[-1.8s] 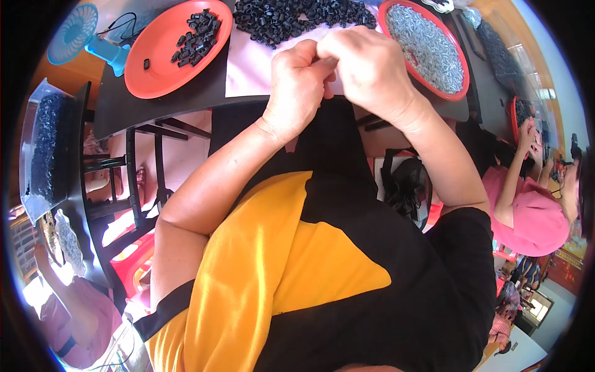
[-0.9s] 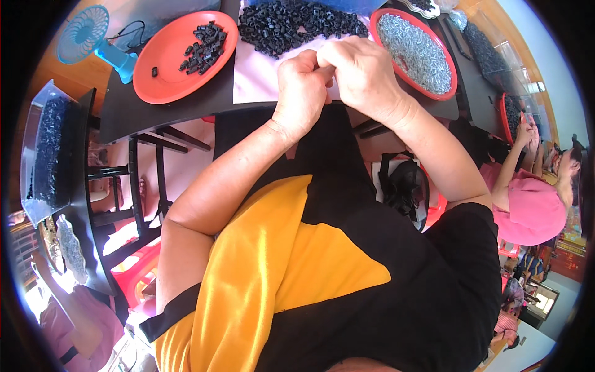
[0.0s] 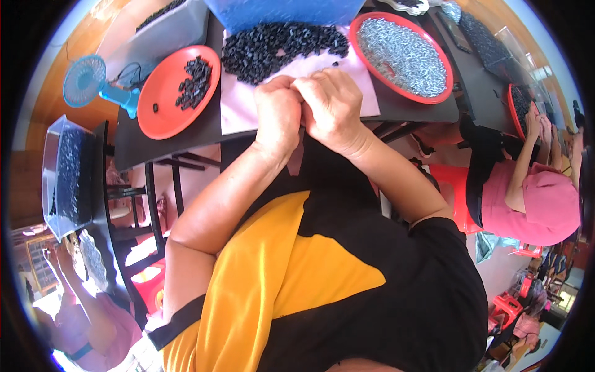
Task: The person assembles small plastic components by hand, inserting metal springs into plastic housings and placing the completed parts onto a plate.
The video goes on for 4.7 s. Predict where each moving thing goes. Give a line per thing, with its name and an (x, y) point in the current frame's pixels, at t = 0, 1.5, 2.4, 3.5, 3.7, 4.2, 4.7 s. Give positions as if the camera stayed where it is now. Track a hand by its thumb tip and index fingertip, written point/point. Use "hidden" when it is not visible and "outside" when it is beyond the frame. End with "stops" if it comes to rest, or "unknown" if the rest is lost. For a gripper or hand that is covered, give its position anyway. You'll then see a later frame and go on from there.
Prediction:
left hand: (299, 88)/(307, 86) (309, 88)/(313, 97) (298, 87)/(307, 83) (318, 73)/(315, 63) (309, 68)/(306, 65) (316, 75)/(320, 79) (302, 35)/(298, 30)
right hand: (299, 99)/(300, 87) (306, 89)/(304, 87) (300, 99)/(296, 84) (362, 86)/(364, 79) (362, 87)/(363, 80) (331, 82)/(333, 72) (340, 72)/(343, 68)

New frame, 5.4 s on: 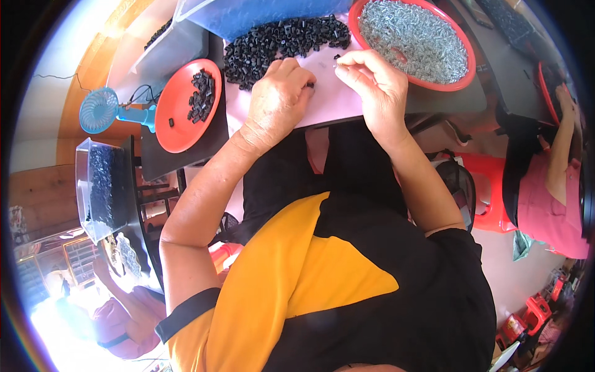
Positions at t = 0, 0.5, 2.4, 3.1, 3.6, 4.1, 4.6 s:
small black plastic housing: (311, 85) (316, 86) (318, 87) (312, 100) (316, 106) stops
left hand: (310, 90)/(310, 82) (317, 92)/(314, 86) (312, 87)/(319, 87) (309, 106)/(310, 103) (314, 113)/(313, 107) stops
right hand: (339, 70)/(343, 65) (329, 81)/(329, 73) (320, 92)/(315, 78) (312, 60)/(304, 58) (305, 60)/(303, 58) (317, 61)/(316, 58) (318, 64)/(310, 60)

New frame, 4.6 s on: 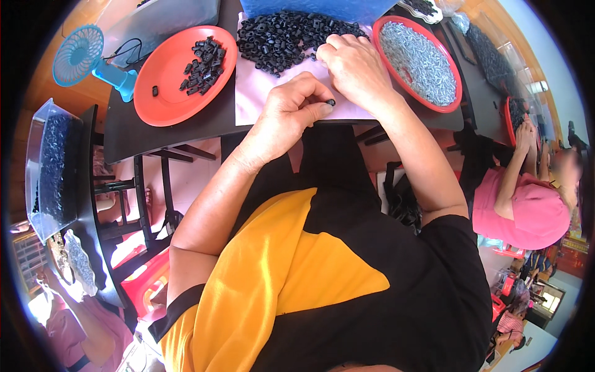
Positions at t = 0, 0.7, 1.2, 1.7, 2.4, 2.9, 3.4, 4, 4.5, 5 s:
small black plastic housing: (331, 102) (291, 35) (307, 33) (327, 67) (334, 75) stops
small metal spring: hidden hidden hidden (335, 56) (326, 67) (331, 67) (329, 68) (327, 68) hidden hidden
left hand: (329, 110)/(329, 104) (286, 40)/(294, 39) (297, 38)/(305, 37) (320, 67)/(324, 67) (330, 77)/(332, 79) stops
right hand: (333, 63)/(327, 58) (308, 90)/(302, 74) (306, 95)/(305, 87) (346, 57)/(338, 52) (337, 64)/(327, 64) (339, 63)/(330, 58) (337, 66)/(331, 63) (334, 67)/(330, 64) (338, 69)/(337, 65) (334, 76)/(336, 70)

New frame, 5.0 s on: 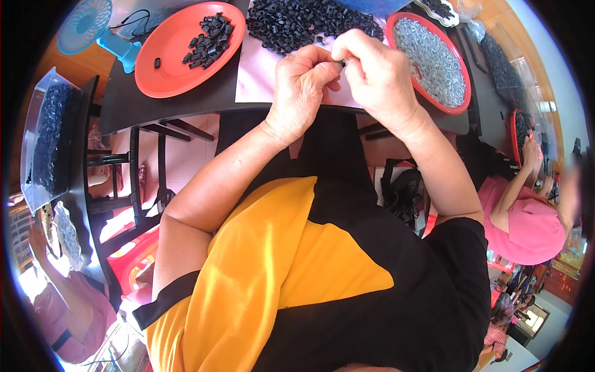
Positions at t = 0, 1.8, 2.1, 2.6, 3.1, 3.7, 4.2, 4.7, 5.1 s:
small black plastic housing: (342, 63) hidden hidden (330, 59) (336, 59) (322, 57) (321, 59) (321, 57) (332, 57)
left hand: (335, 64)/(339, 67) (337, 69)/(343, 71) (332, 65)/(337, 74) (328, 58)/(332, 65) (330, 56)/(336, 64) (317, 61)/(322, 60) (315, 61)/(323, 60) (318, 58)/(321, 59) (329, 59)/(331, 61)
right hand: (342, 62)/(345, 56) (343, 75)/(343, 58) (341, 74)/(338, 61) (350, 62)/(349, 49) (342, 64)/(345, 56) (420, 47)/(423, 40) (352, 77)/(348, 76) (352, 79)/(350, 77) (352, 63)/(353, 56)

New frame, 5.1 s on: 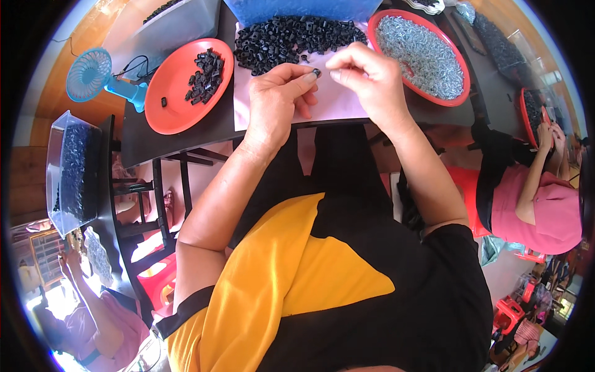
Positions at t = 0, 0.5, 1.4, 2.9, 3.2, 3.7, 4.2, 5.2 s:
small black plastic housing: (316, 73) (322, 71) (324, 77) (329, 86) (329, 81) hidden hidden hidden
small metal spring: (327, 72) (313, 65) (318, 68) hidden hidden hidden hidden hidden
left hand: (314, 75)/(316, 76) (318, 74)/(321, 76) (321, 78)/(325, 81) (328, 88)/(329, 90) (329, 84)/(329, 88) (322, 84)/(328, 85) (311, 80)/(322, 80) (299, 66)/(305, 59)
right hand: (336, 74)/(335, 68) (325, 66)/(319, 60) (324, 68)/(322, 56) (328, 83)/(325, 84) (338, 74)/(331, 73) (325, 93)/(316, 84) (317, 82)/(307, 77) (361, 76)/(362, 70)

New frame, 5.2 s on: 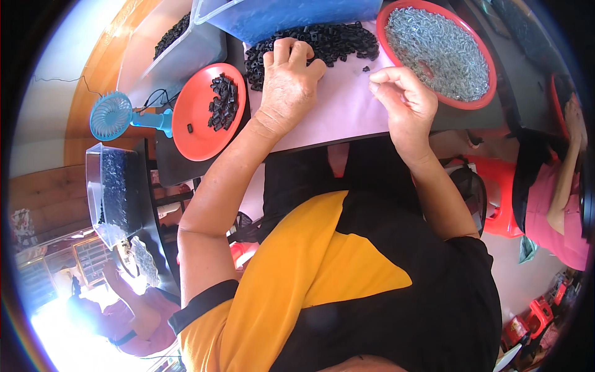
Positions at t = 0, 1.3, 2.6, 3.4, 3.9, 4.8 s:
left hand: (313, 78)/(318, 70) (345, 103)/(342, 108) outside (417, 284)/(456, 264) (360, 70)/(356, 65) (343, 89)/(346, 92)
right hand: (375, 84)/(375, 78) (380, 91)/(386, 85) (366, 106)/(365, 102) (380, 102)/(383, 97) (380, 112)/(387, 106) (355, 95)/(353, 84)

